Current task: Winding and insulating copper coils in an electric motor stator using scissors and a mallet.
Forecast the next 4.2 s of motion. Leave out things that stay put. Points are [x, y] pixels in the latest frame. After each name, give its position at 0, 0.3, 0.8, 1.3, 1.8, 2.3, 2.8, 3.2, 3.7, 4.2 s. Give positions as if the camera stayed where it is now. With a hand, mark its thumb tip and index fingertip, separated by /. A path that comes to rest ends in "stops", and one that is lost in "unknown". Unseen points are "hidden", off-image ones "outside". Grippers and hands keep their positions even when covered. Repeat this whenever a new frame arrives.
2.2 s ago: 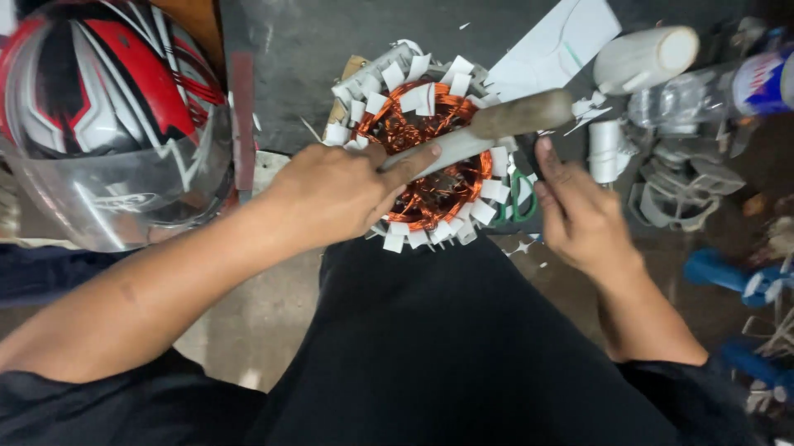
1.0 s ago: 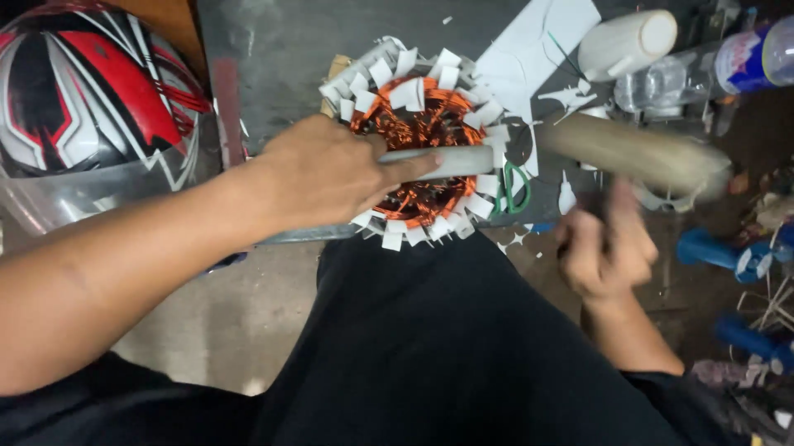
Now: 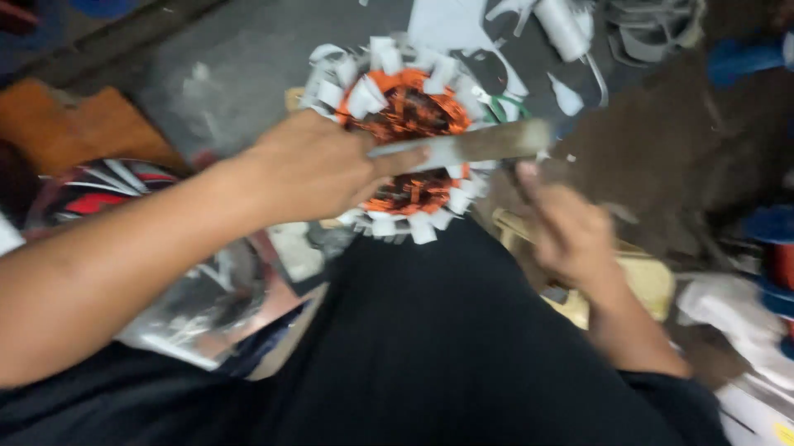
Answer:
mallet with beige head and black handle: [506, 142] [513, 145] [710, 88] [508, 82] outside [559, 46] [648, 110] [629, 97] [618, 78] [627, 96]
flat whitish plastic stick: [428, 154] [427, 150] [430, 119] [429, 126] [440, 122] [445, 179] [511, 157] [487, 164] [463, 183] [445, 163]
left hand: [389, 179]/[429, 143] [388, 181]/[433, 141] [395, 164]/[428, 113] [379, 165]/[424, 117] [409, 182]/[435, 124] [406, 205]/[440, 167] [428, 149]/[443, 136] [406, 147]/[434, 146] [400, 158]/[425, 163] [422, 172]/[429, 124]
right hand: [538, 199]/[542, 165] [531, 200]/[523, 171] [611, 179]/[673, 147] [537, 147]/[542, 104] [565, 75]/[552, 28] [603, 96]/[597, 54] [628, 175]/[654, 133] [617, 164]/[636, 123] [612, 146]/[627, 102] [619, 165]/[634, 121]

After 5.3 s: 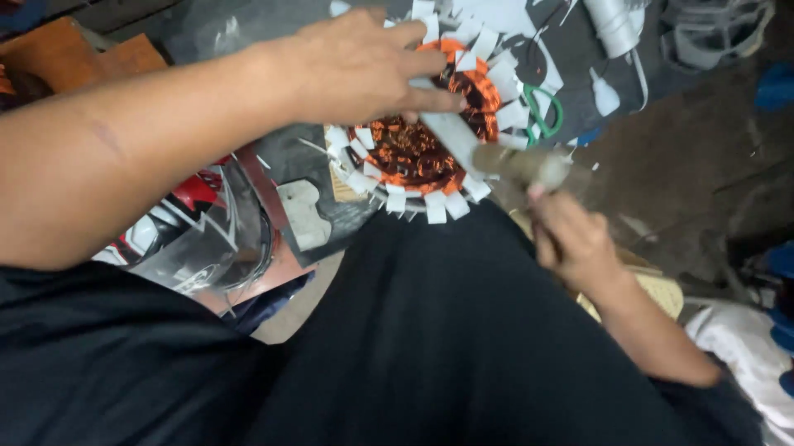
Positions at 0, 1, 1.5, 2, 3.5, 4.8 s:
mallet with beige head and black handle: [524, 166] [661, 133] [692, 282] [461, 186] [545, 187] [449, 72]
flat whitish plastic stick: [447, 129] [429, 150] [434, 147] [419, 145] [240, 83] [324, 169]
left hand: [397, 108]/[454, 97] [405, 120]/[440, 110] [428, 118]/[447, 109] [435, 133]/[440, 110] [192, 87]/[198, 79] [358, 192]/[318, 177]
right hand: [547, 223]/[531, 194] [653, 195]/[671, 190] [536, 218]/[515, 200] [535, 221]/[517, 204] [573, 223]/[561, 217] [495, 112]/[476, 99]

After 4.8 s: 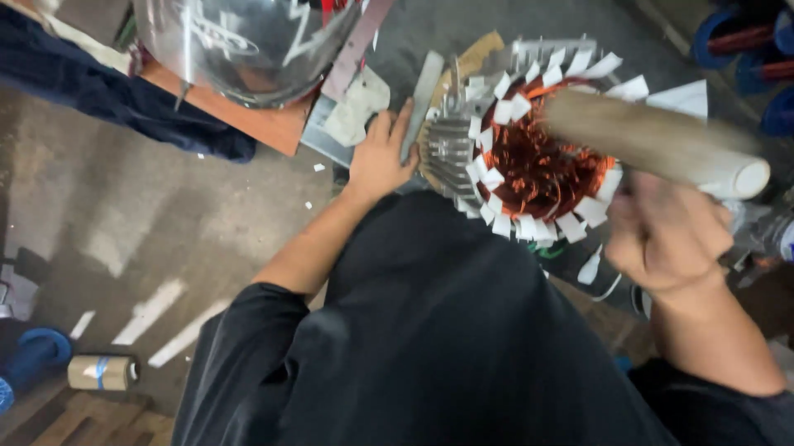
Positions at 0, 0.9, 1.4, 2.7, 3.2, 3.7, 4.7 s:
mallet with beige head and black handle: [645, 139] [537, 109] [634, 46] [693, 50] [674, 87] [749, 150] [600, 240]
flat whitish plastic stick: [422, 102] [422, 106] [428, 161] [428, 161] [428, 161] [428, 161] [406, 101]
left hand: [415, 145]/[410, 101] [419, 151]/[408, 103] [463, 64]/[483, 40] [510, 74]/[519, 50] [535, 104]/[535, 52] [568, 129]/[620, 92] [403, 149]/[399, 118]
right hand: [634, 195]/[636, 174] [575, 179]/[565, 135] [635, 126]/[647, 92] [670, 140]/[694, 101] [663, 164]/[678, 133] [694, 202]/[739, 181] [671, 213]/[659, 199]

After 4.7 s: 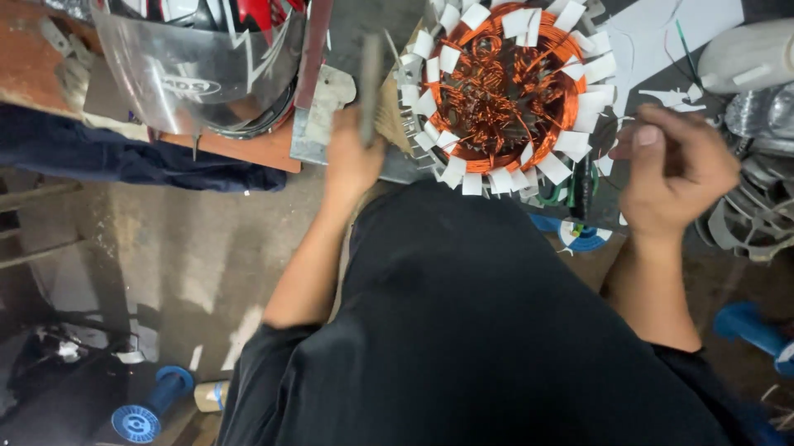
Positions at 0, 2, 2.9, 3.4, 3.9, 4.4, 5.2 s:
mallet with beige head and black handle: [583, 180] hidden hidden hidden [676, 69] [518, 115] [559, 31]
flat whitish plastic stick: [370, 93] [577, 194] [477, 243] [586, 213] [536, 251] [533, 252] [512, 231]
left hand: [377, 140]/[365, 112] [480, 172]/[488, 152] [489, 153]/[469, 153] [596, 271]/[616, 140] [607, 288]/[581, 239] [575, 270]/[572, 225] [561, 252]/[558, 205]
right hand: [652, 128]/[641, 116] [716, 226]/[701, 220] [423, 234]/[429, 237] [622, 138]/[633, 121] [667, 148]/[676, 116] [602, 177]/[569, 122] [646, 126]/[606, 115]

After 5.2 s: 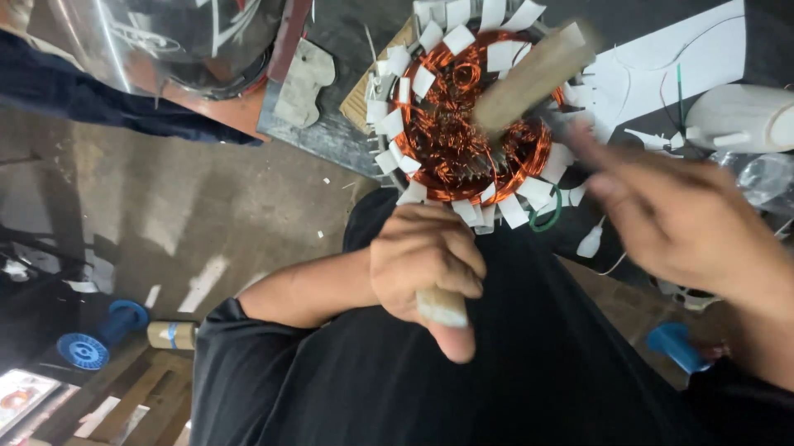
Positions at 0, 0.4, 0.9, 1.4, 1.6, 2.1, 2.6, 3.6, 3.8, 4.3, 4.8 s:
mallet with beige head and black handle: [533, 82] [489, 157] [480, 149] [489, 153] [583, 108] [664, 207] [743, 302] [668, 161] [651, 133] [659, 127] [638, 81]
flat whitish plastic stick: [438, 287] [413, 266] [397, 260] [404, 269] [162, 423] [448, 305] [504, 290] [389, 310] [342, 376] [335, 339] [375, 304]
left hand: [454, 352]/[475, 287] [430, 310]/[450, 264] [422, 303]/[427, 254] [422, 316]/[431, 272] outside/[203, 422] [496, 378]/[484, 298] [552, 334]/[533, 301] [456, 373]/[435, 307] [382, 429]/[371, 354] [371, 382]/[366, 318] [431, 345]/[412, 299]
right hand: [592, 205]/[558, 183] [563, 224]/[529, 185] [536, 230]/[524, 183] [551, 244]/[539, 190] [611, 229]/[623, 163] [766, 400]/[722, 387] [695, 411]/[745, 354] [649, 306]/[692, 219] [621, 276]/[661, 199] [619, 261]/[662, 191] [611, 225]/[647, 148]

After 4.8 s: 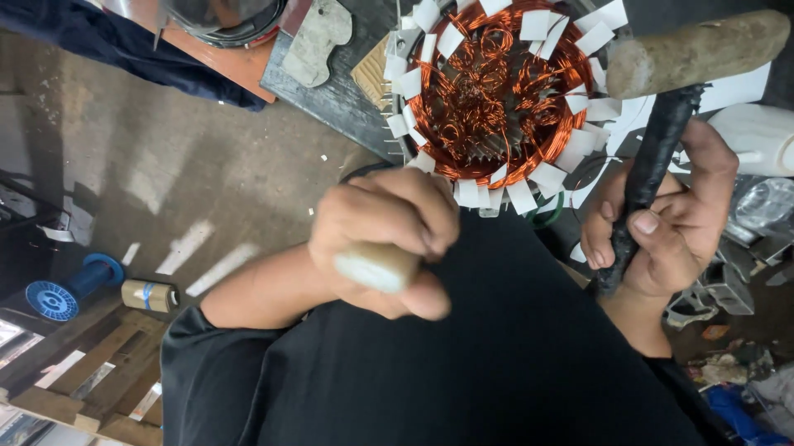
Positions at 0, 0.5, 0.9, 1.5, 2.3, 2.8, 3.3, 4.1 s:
mallet with beige head and black handle: [692, 57] [575, 100] [583, 125] [482, 117] [491, 140] [443, 184] [486, 124] [589, 140]
flat whitish plastic stick: [385, 258] [469, 272] [422, 233] [415, 216] [382, 175] [369, 168] [374, 181] [406, 187]
left hand: [444, 308]/[426, 259] [517, 259]/[470, 239] [472, 211]/[436, 214] [464, 244]/[428, 206] [434, 193]/[404, 170] [434, 164]/[396, 157] [434, 167]/[391, 165] [460, 182]/[424, 179]
right hand: [635, 214]/[689, 133] [577, 224]/[602, 151] [571, 242]/[601, 177] [498, 231]/[503, 213] [512, 249]/[504, 232] [496, 252]/[478, 226] [539, 229]/[533, 207] [553, 251]/[592, 196]

